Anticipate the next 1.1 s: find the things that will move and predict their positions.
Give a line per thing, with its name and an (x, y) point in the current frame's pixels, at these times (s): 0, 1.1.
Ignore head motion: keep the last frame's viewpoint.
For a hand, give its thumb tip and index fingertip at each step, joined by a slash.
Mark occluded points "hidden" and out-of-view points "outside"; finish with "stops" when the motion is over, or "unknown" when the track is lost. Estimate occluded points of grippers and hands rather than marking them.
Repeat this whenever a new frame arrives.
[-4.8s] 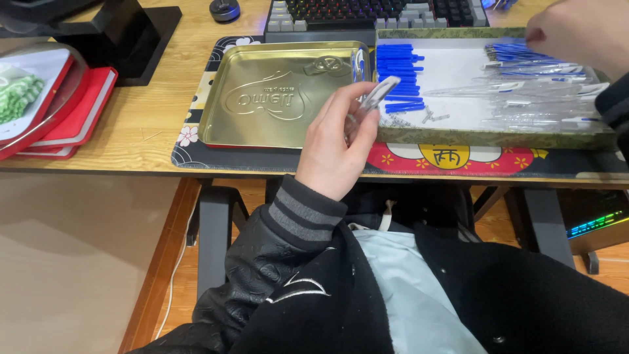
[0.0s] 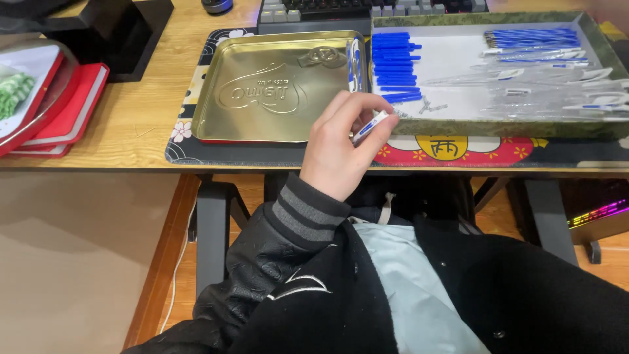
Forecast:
clear pen with white clip and blue refill: (368, 129) (347, 123)
blue plastic pen plunger: (399, 88) (412, 80)
left hand: (395, 117)/(390, 107) (372, 109)/(376, 100)

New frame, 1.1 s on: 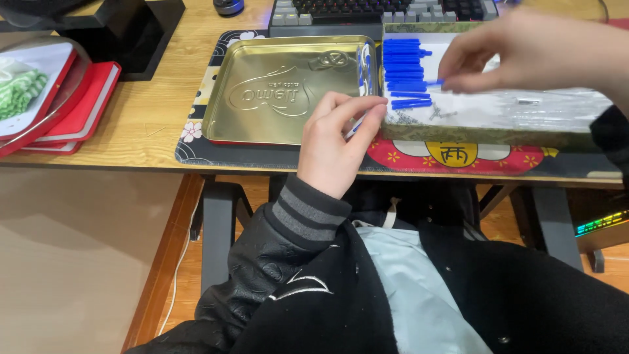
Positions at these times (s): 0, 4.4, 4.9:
clear pen with white clip and blue refill: (356, 126) (334, 155) (332, 155)
blue plastic pen plunger: (423, 84) (303, 111) (298, 106)
left hand: (382, 112)/(386, 103) (303, 90)/(306, 125) (295, 91)/(302, 125)

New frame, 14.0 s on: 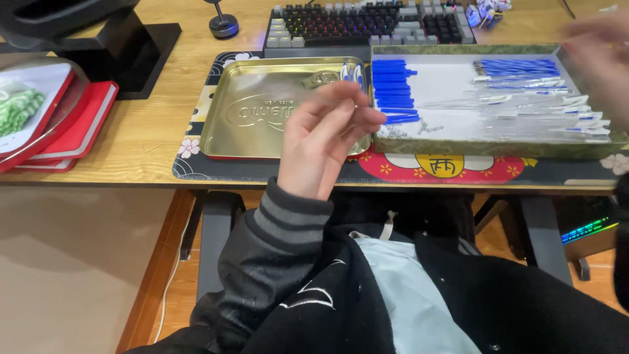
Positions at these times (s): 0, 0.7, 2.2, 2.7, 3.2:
empty clear pen barrel with white clip: hidden hidden (271, 82) (394, 115) (435, 127)
left hand: (349, 104)/(359, 92) (34, 63)/(82, 6) (351, 145)/(380, 126) (418, 138)/(450, 177) (411, 141)/(430, 170)
right hand: (575, 38)/(564, 28) (424, 118)/(419, 116) unknown

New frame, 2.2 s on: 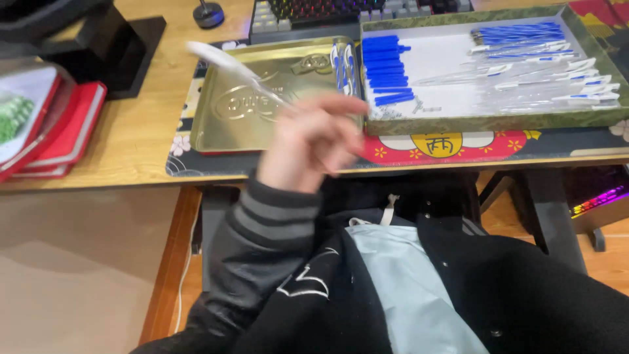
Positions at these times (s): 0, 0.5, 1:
empty clear pen barrel with white clip: (246, 76) (378, 100) (422, 110)
left hand: (335, 135)/(363, 113) (403, 124)/(442, 162) (397, 127)/(421, 155)

